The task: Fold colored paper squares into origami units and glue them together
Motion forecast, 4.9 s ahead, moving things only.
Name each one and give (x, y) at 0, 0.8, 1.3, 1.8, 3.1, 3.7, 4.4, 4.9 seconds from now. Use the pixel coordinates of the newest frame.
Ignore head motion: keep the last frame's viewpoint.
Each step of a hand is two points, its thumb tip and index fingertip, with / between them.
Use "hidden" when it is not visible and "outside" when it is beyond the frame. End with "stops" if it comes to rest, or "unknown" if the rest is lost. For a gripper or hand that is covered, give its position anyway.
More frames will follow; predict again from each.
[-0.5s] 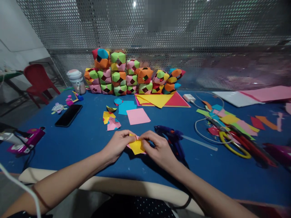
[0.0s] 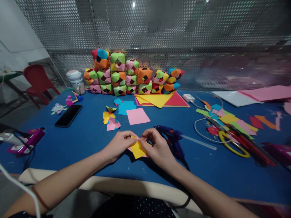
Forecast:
yellow and pink origami unit: (138, 148) (137, 143) (138, 142) (138, 147) (136, 140) stops
blue hot glue gun: (170, 136) (170, 136) (170, 136) (170, 136) (168, 142) (158, 148) stops
left hand: (139, 141)/(140, 142) (135, 137)/(133, 137) (135, 143)/(132, 138) (140, 140)/(140, 145) (136, 137)/(136, 138) (136, 137)/(136, 141) stops
right hand: (141, 140)/(144, 139) (143, 138)/(142, 140) (144, 137)/(141, 138) (143, 138)/(141, 141) (162, 148)/(164, 148) (156, 152)/(157, 154) (158, 152)/(159, 155) (158, 152)/(159, 155)

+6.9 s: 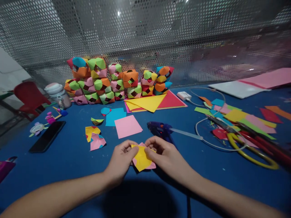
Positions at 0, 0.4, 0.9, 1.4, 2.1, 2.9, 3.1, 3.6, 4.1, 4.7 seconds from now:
yellow and pink origami unit: (142, 157) (143, 160) (145, 164) (146, 165) (142, 158) (144, 156) (143, 159) (139, 150) (131, 140) (133, 143)
blue hot glue gun: (161, 130) (161, 130) (161, 130) (161, 130) (161, 130) (161, 130) (161, 130) (161, 130) (163, 133) (161, 145)
left hand: (139, 146)/(140, 148) (140, 148)/(141, 151) (143, 150)/(143, 153) (144, 151)/(144, 155) (140, 148)/(141, 149) (143, 153)/(135, 152) (144, 151)/(144, 145) (136, 142)/(141, 141) (129, 133)/(132, 132) (132, 136)/(136, 137)
right hand: (147, 148)/(145, 149) (150, 152)/(145, 154) (145, 150)/(145, 153) (147, 151)/(147, 157) (148, 151)/(143, 151) (149, 147)/(146, 149) (147, 150)/(145, 154) (164, 160)/(155, 156) (170, 142)/(168, 132) (156, 152)/(158, 154)

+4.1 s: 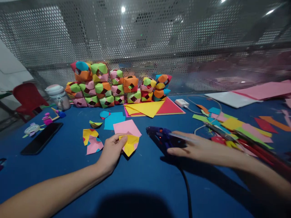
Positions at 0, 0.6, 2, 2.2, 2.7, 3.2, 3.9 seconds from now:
yellow and pink origami unit: (130, 144) (132, 148) (133, 151) (133, 151) (132, 148) (131, 149) (141, 163)
blue hot glue gun: (163, 137) (161, 150) (158, 154) (158, 154) (165, 141) (164, 139) (164, 136)
left hand: (128, 136)/(131, 136) (131, 140)/(134, 142) (131, 142)/(136, 145) (132, 142)/(136, 146) (130, 140)/(133, 142) (129, 141)/(132, 143) (139, 150)/(142, 153)
right hand: (169, 147)/(168, 137) (155, 157)/(158, 160) (158, 158)/(162, 166) (157, 158)/(161, 165) (159, 148)/(161, 155) unknown

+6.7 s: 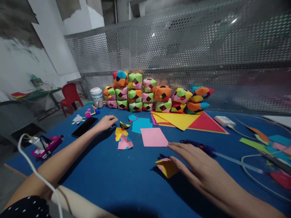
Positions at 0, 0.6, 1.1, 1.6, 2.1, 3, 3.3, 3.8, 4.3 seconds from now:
yellow and pink origami unit: (167, 167) (162, 153) (160, 152) (163, 153) stops
red and yellow origami unit: (121, 133) (125, 134) (138, 140) (136, 135) (135, 152) (137, 155) (139, 157) stops
blue and pink origami unit: (125, 143) (125, 143) (125, 143) (136, 155) (156, 179) (155, 172) (158, 168) (156, 167) (154, 168)
left hand: (118, 120)/(119, 122) (122, 133)/(123, 133) (135, 137)/(134, 136) (135, 134)/(134, 130) (130, 162)/(137, 154) (139, 162)/(142, 149) (141, 165)/(145, 150) (144, 168)/(146, 150) (142, 158)/(143, 147)
right hand: (174, 160)/(167, 148) (165, 149)/(159, 148) (161, 142)/(154, 139) (143, 152)/(144, 153) (174, 200)/(166, 185) (161, 182)/(157, 164) (165, 180)/(160, 162) (162, 178)/(156, 158) (161, 179)/(155, 159)

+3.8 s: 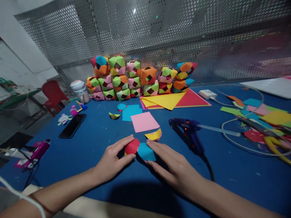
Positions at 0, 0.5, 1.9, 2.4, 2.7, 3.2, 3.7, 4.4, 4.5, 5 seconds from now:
red and yellow origami unit: (132, 147) (131, 147) (130, 157) stops
blue and pink origami unit: (146, 152) (145, 153) (144, 163) stops
yellow and green origami unit: (115, 116) (115, 116) (108, 113) (105, 120) (111, 123) (126, 127) (122, 130) (127, 134) (128, 134) (130, 133)
blue and red origami unit: (122, 107) (122, 107) hidden (116, 106) (130, 118) (140, 134) (142, 133) (141, 133) (141, 133) (144, 133)
left hand: (134, 157)/(134, 138) (130, 148)/(132, 136) (107, 119)/(108, 116) (106, 119)/(103, 113) (109, 121)/(111, 117) (123, 128)/(126, 127) (127, 135)/(125, 122) (130, 140)/(133, 129) (130, 139)/(134, 129) (131, 140)/(131, 121)

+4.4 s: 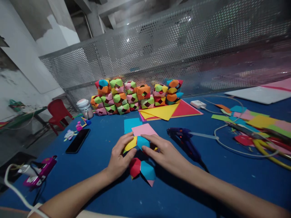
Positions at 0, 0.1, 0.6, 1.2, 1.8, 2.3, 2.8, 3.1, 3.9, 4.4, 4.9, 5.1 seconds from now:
yellow and pink origami unit: (156, 149) (156, 149) (156, 149) (156, 149) (153, 141) (153, 147) (153, 147) (153, 147) hidden hidden hidden hidden
red and yellow origami unit: (135, 168) (135, 168) (135, 168) (135, 168) (135, 168) (135, 168) (133, 171) (133, 170) (150, 132) (147, 135) stops
blue and pink origami unit: (148, 172) (148, 172) (148, 172) (148, 172) (148, 172) (148, 172) (145, 178) (144, 177) (151, 145) (148, 149) stops
yellow and green origami unit: (130, 144) (131, 144) (133, 142) (121, 133) (114, 134) (115, 135) (113, 139) (114, 141) (124, 142) (127, 144) stops
blue and red origami unit: (142, 143) (143, 143) (145, 142) (130, 132) (127, 133) (121, 135) (121, 136) (121, 136) (128, 129) (129, 132) (130, 134) (131, 135)
left hand: (134, 149)/(135, 139) (134, 149)/(136, 139) (134, 149)/(133, 132) (125, 139)/(125, 129) (130, 147)/(132, 136) (112, 139)/(124, 129) (111, 145)/(124, 135) (111, 146)/(125, 136) (130, 149)/(130, 129) (133, 152)/(133, 134) (134, 152)/(133, 137) (134, 151)/(133, 137)
right hand: (144, 147)/(138, 137) (144, 147)/(138, 137) (145, 151)/(141, 137) (161, 139)/(151, 133) (155, 147)/(154, 149) (162, 181)/(132, 167) (157, 179)/(126, 165) (151, 184)/(126, 164) (150, 147)/(149, 125) (148, 152)/(146, 129) (148, 154)/(145, 129) (150, 154)/(145, 130)

